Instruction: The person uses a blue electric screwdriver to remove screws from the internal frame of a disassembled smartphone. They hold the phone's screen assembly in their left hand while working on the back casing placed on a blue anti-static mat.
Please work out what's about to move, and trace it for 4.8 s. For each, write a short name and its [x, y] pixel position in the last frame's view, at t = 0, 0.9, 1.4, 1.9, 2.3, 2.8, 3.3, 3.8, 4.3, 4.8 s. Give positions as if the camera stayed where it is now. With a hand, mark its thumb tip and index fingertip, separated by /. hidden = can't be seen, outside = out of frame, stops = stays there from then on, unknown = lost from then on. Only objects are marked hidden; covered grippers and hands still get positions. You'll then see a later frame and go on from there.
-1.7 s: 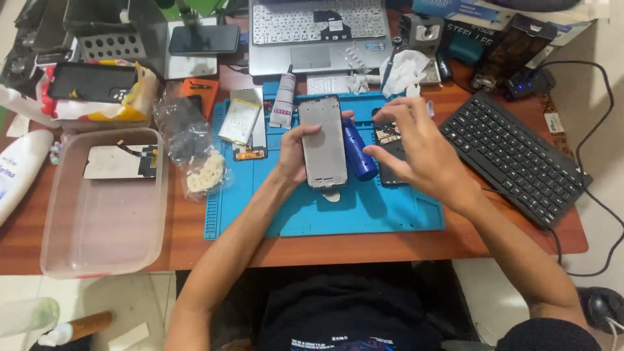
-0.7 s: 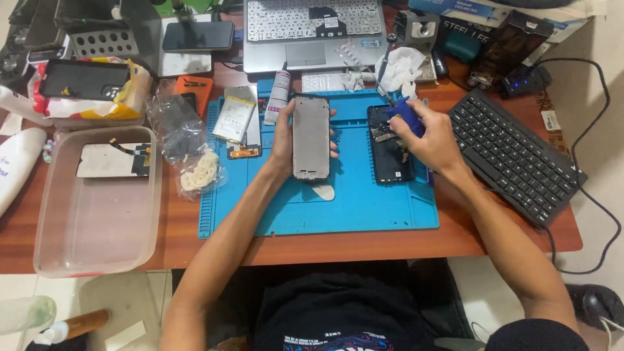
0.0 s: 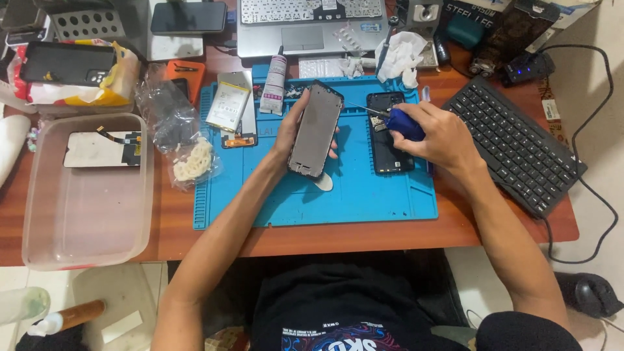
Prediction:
blue electric screwdriver: [408, 125] [403, 136] [402, 137] [400, 140] [398, 142] [407, 131] [405, 134] [405, 133] [408, 126] [402, 134]
right hand: [391, 131]/[397, 107] [389, 143]/[398, 121] [390, 149]/[397, 123] [386, 148]/[392, 127] [384, 152]/[390, 130] [392, 140]/[400, 117] [389, 142]/[398, 120] [390, 144]/[398, 121] [396, 135]/[405, 114] [386, 141]/[393, 118]

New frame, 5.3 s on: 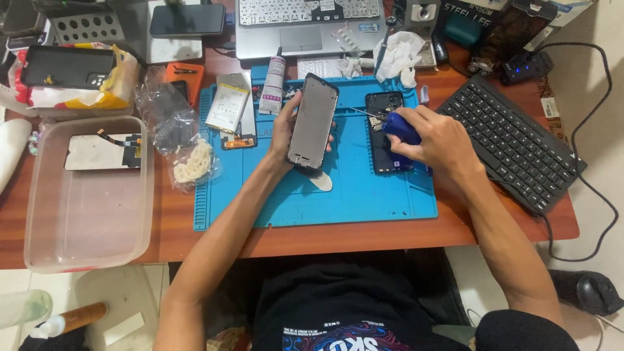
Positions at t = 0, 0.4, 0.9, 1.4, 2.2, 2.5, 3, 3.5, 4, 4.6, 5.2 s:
left hand: [297, 91]/[329, 111] [298, 93]/[329, 110] [303, 93]/[331, 109] [303, 94]/[334, 108] [302, 93]/[333, 106] [301, 94]/[332, 107] [302, 95]/[331, 108] [305, 94]/[332, 110] [308, 95]/[333, 112] stops

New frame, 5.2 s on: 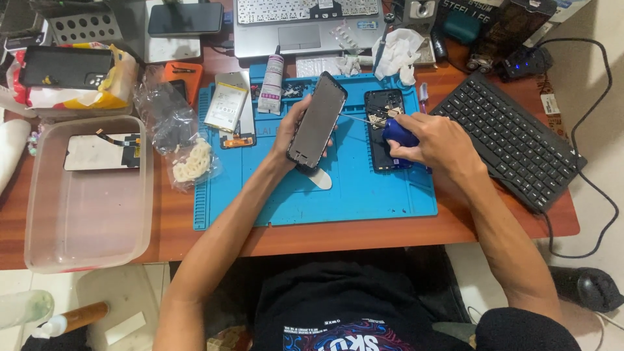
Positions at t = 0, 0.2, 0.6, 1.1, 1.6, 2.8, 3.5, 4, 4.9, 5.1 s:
smartphone frame with gray metal plate: [318, 120] [318, 120] [316, 119] [314, 118] [313, 118] [313, 106] [316, 103] stops
left hand: [308, 95]/[332, 115] [308, 95]/[332, 116] [307, 96]/[331, 114] [303, 92]/[329, 110] [303, 92]/[327, 110] [292, 85]/[326, 97] [294, 90]/[325, 95] [297, 88]/[329, 98] [299, 84]/[333, 102] [299, 84]/[332, 101]

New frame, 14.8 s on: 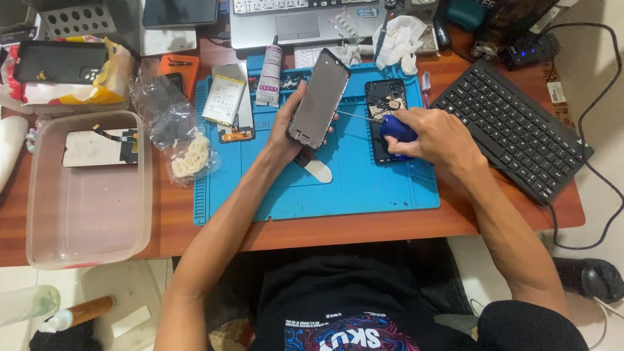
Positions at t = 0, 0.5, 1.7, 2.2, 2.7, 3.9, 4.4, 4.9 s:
blue electric screwdriver: [401, 130] [399, 132] [397, 133] [398, 133] [395, 136] [392, 145] stops
right hand: [386, 143]/[395, 121] [384, 146]/[392, 123] [383, 147]/[391, 126] [384, 145]/[392, 124] [380, 151]/[388, 128] [376, 158]/[382, 134] stops

